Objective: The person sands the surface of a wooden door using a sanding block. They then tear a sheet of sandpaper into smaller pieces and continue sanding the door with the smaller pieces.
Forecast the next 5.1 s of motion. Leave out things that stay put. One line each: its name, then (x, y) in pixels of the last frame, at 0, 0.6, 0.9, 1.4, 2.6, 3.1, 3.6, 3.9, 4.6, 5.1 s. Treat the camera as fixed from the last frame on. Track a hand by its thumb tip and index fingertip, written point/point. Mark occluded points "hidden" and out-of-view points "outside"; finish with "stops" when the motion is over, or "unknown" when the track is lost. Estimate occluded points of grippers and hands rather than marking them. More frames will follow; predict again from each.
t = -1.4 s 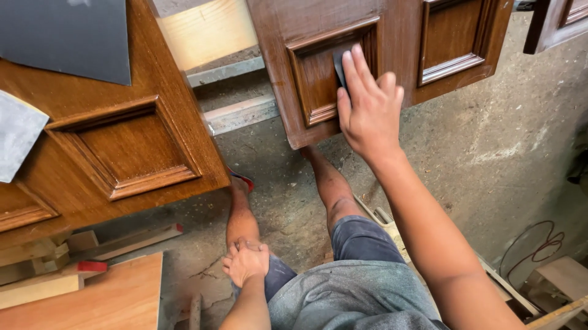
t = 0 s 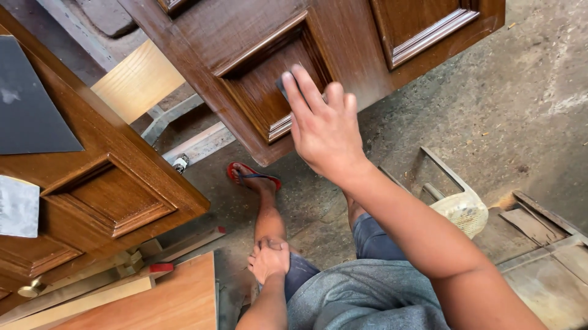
small folded dark sandpaper piece: (288, 88) (291, 91) (289, 92) (281, 101) (298, 101) (301, 70) (300, 72) (290, 80) (294, 93) (289, 110)
left hand: (281, 244)/(264, 238) (285, 245)/(270, 240) (284, 245)/(271, 240) (283, 247)/(270, 242) (281, 248)/(270, 243) (285, 249)/(272, 242) (301, 244)/(286, 238) (310, 244)/(294, 236) (317, 242)/(301, 235) (318, 241)/(301, 234)
right hand: (293, 112)/(286, 74) (291, 125)/(280, 92) (284, 121)/(271, 87) (278, 125)/(262, 90) (291, 119)/(279, 85) (300, 97)/(288, 62) (321, 91)/(305, 68) (282, 98)/(295, 66) (280, 99)/(314, 78) (280, 114)/(308, 96)

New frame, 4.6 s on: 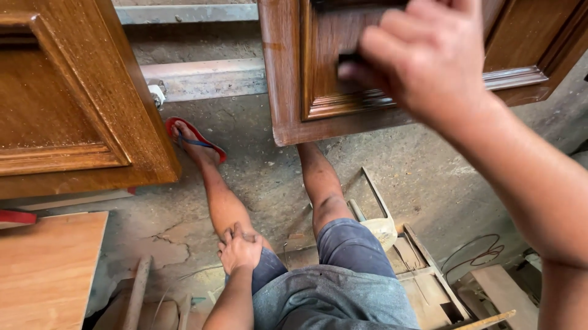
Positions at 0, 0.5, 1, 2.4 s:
small folded dark sandpaper piece: (353, 70) (335, 88) (345, 27) (367, 26)
right hand: (331, 69)/(386, 63) (323, 87)/(367, 83) (323, 49)/(374, 48) (344, 56)/(392, 39)

